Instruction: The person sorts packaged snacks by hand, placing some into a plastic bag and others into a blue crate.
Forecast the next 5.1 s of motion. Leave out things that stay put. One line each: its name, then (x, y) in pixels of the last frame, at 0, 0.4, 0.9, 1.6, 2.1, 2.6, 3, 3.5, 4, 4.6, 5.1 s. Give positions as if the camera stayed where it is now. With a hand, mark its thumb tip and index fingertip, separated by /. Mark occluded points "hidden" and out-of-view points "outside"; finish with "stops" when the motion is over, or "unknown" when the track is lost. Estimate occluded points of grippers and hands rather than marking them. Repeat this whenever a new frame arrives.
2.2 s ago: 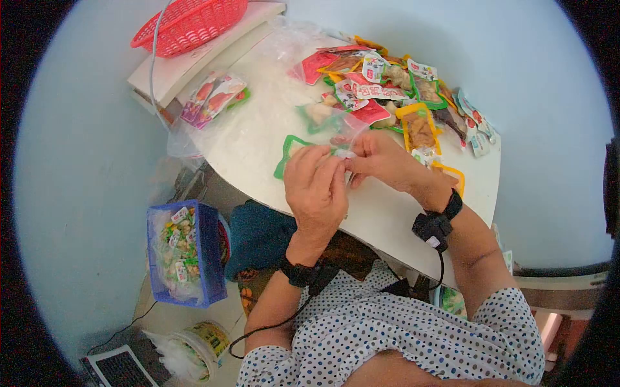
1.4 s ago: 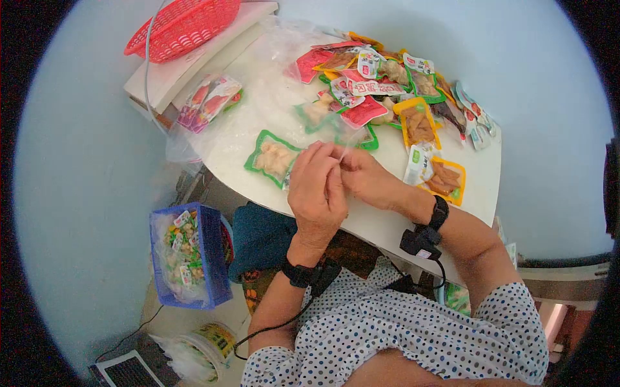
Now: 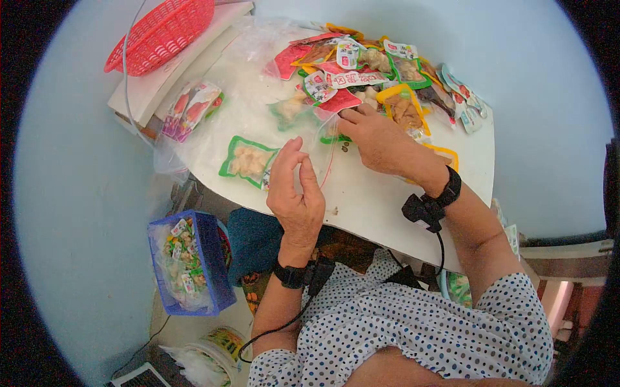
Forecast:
clear zip bag: (289, 150) (288, 151) (289, 150) (289, 150) (282, 148) (276, 149) (277, 150) (284, 149) (289, 152) (294, 171) (290, 170)
green-edged snack packet: (337, 130) (352, 158) (350, 175) (348, 186) (358, 155) (305, 141) (293, 133) (290, 133) (293, 137) (287, 155) (283, 151)
right hand: (360, 139)/(341, 123) (372, 145)/(363, 136) (372, 168)/(370, 159) (367, 165)/(370, 149) (369, 135)/(385, 124) (335, 131)/(318, 118) (323, 148)/(317, 125) (333, 145)/(337, 126) (332, 141)/(338, 138) (320, 155)/(332, 156) (337, 157)/(339, 152)

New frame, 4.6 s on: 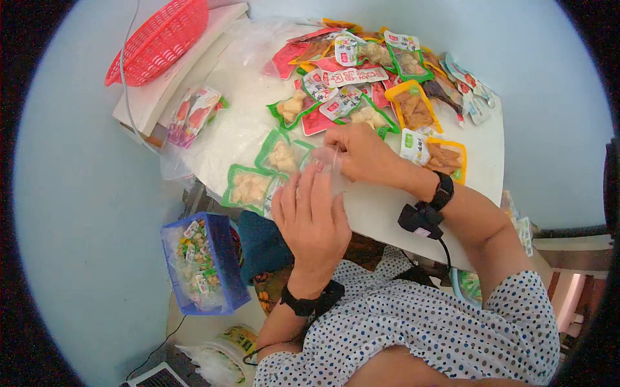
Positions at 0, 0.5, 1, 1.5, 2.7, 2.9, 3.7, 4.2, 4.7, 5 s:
clear zip bag: (295, 172) (292, 171) (287, 171) (282, 168) (280, 167) (280, 169) (288, 170) (284, 171) (275, 169) (266, 166)
green-edged snack packet: (286, 157) (281, 153) (272, 152) (258, 146) (263, 143) stops
green-edged snack packet: (361, 114) (361, 114) (361, 114) (361, 114) (361, 114) (361, 114) (361, 139) (372, 158) (374, 143) (368, 169)
left hand: (333, 198)/(325, 174) (326, 177)/(316, 153) (313, 166)/(306, 154) (290, 162)/(285, 147) (278, 177)/(276, 158) (300, 188)/(299, 171) (313, 200)/(310, 192) (309, 196)/(307, 190) (303, 186)/(300, 182) (300, 175)/(296, 170)
right hand: (322, 155)/(334, 154) (339, 156)/(341, 150) (333, 155)/(340, 148) (327, 159)/(341, 153) (329, 166)/(344, 160) (335, 163)/(347, 155) (372, 140)/(375, 122) (378, 154)/(372, 130) (394, 141)/(397, 125) (387, 155)/(379, 140)

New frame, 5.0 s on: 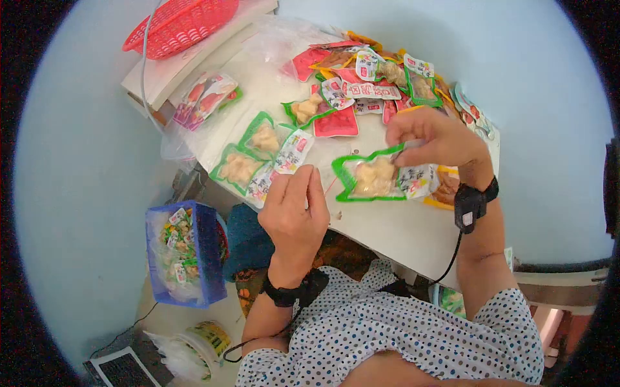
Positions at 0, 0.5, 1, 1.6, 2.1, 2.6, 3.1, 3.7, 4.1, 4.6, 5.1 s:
green-edged snack packet: (274, 141) (264, 137) (254, 133) (252, 130) (251, 130) (247, 130) (243, 129) (244, 128) (250, 127) (255, 121) (262, 119)
green-edged snack packet: (383, 178) (316, 163) (291, 148) (292, 144) (290, 136) (288, 134) (282, 132) (279, 133) (281, 138) (266, 141) (260, 140)
left hand: (313, 174)/(310, 169) (315, 170)/(313, 161) (333, 181)/(335, 169) (335, 182)/(334, 170) (321, 170)/(317, 152) (316, 161)/(312, 146) (312, 159)/(309, 151) (316, 161)/(310, 151) (315, 169)/(310, 157) (301, 168)/(299, 157) (290, 165)/(288, 154)
right hand: (399, 168)/(393, 153) (350, 169)/(325, 147) (320, 159)/(302, 133) (327, 147)/(321, 138) (327, 142)/(322, 148) (332, 150)/(323, 152) (333, 148)/(344, 133) (333, 143)/(340, 142) (334, 151)/(336, 156) (331, 162)/(336, 171) (331, 166)/(339, 176)

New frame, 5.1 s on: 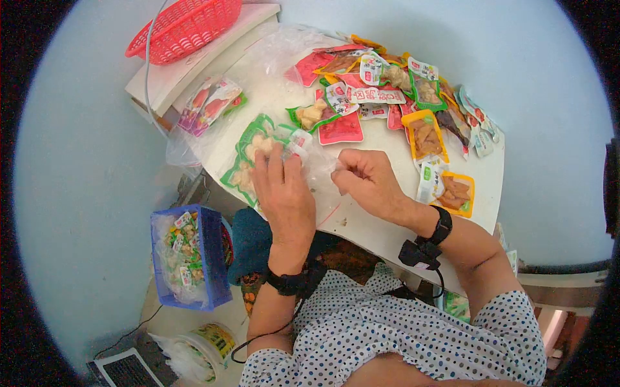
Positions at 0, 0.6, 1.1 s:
green-edged snack packet: (268, 127) (286, 120) (286, 120)
green-edged snack packet: (266, 148) (273, 137) (277, 141)
left hand: (296, 172)/(294, 162) (293, 164)/(296, 152) (307, 181)/(308, 171)
right hand: (336, 173)/(344, 182) (335, 192)/(347, 192) (357, 128)/(348, 110)

